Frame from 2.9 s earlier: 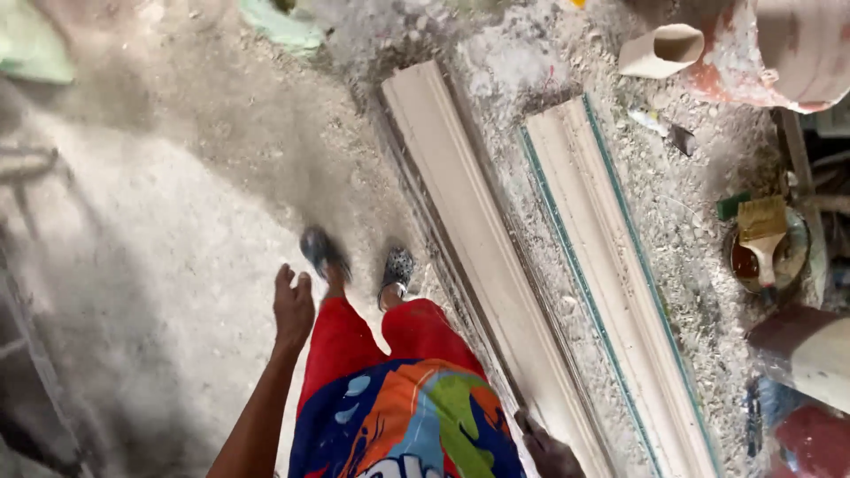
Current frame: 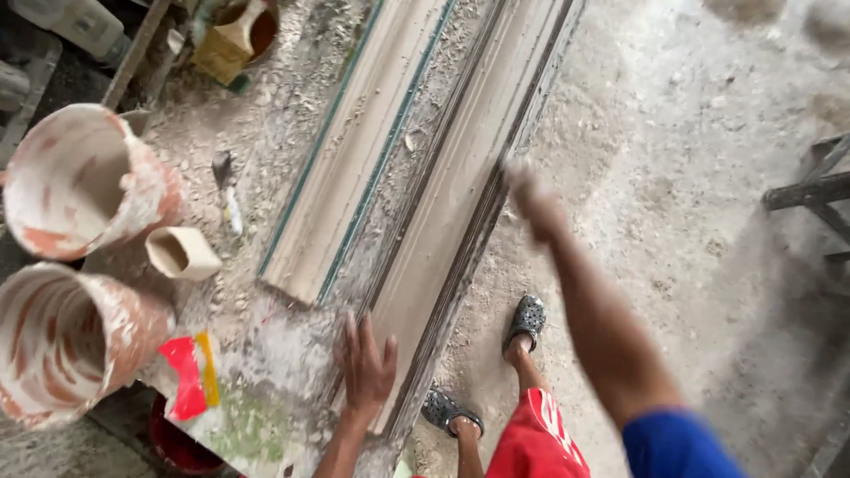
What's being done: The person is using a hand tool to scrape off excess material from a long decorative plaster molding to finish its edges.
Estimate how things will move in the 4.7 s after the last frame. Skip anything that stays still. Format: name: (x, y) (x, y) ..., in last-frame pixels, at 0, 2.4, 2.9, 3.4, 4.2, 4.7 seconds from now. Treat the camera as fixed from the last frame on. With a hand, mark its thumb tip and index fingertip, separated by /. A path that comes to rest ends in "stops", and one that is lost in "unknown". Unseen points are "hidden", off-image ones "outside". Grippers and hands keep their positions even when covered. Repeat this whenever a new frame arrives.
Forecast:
metal scraper with wooden handle: (515, 175) outside outside outside outside outside
left hand: (390, 335)/(365, 309) outside outside outside outside outside
right hand: (511, 175)/(501, 173) outside outside outside outside outside

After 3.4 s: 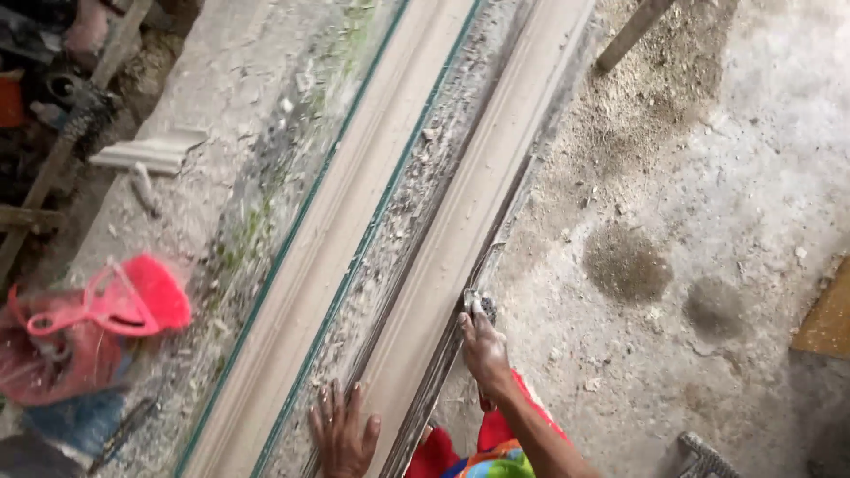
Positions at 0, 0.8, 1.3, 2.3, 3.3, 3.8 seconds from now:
metal scraper with wooden handle: (474, 311) (516, 211) (532, 183) (601, 56) (443, 396) (483, 262)
left hand: (376, 412)/(357, 380) (436, 293)/(416, 266) (435, 296)/(416, 268) (404, 293)/(378, 283) (565, 474)/outside outside
right hand: (463, 318)/(472, 303) (470, 293)/(487, 263) (514, 189)/(517, 196) (604, 70)/(585, 69) (455, 394)/(444, 396) (496, 258)/(481, 271)

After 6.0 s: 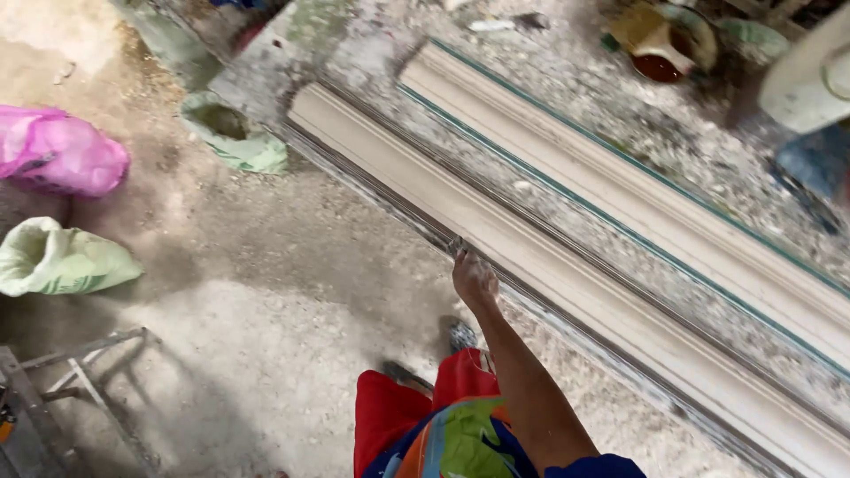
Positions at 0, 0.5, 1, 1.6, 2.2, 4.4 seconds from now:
metal scraper with wooden handle: (460, 250) (276, 129) (297, 190) (299, 120) (309, 153) hidden
right hand: (463, 252)/(465, 266) (261, 128)/(283, 128) (304, 185)/(290, 191) (292, 120)/(291, 130) (296, 160)/(293, 160) (613, 113)/(630, 104)

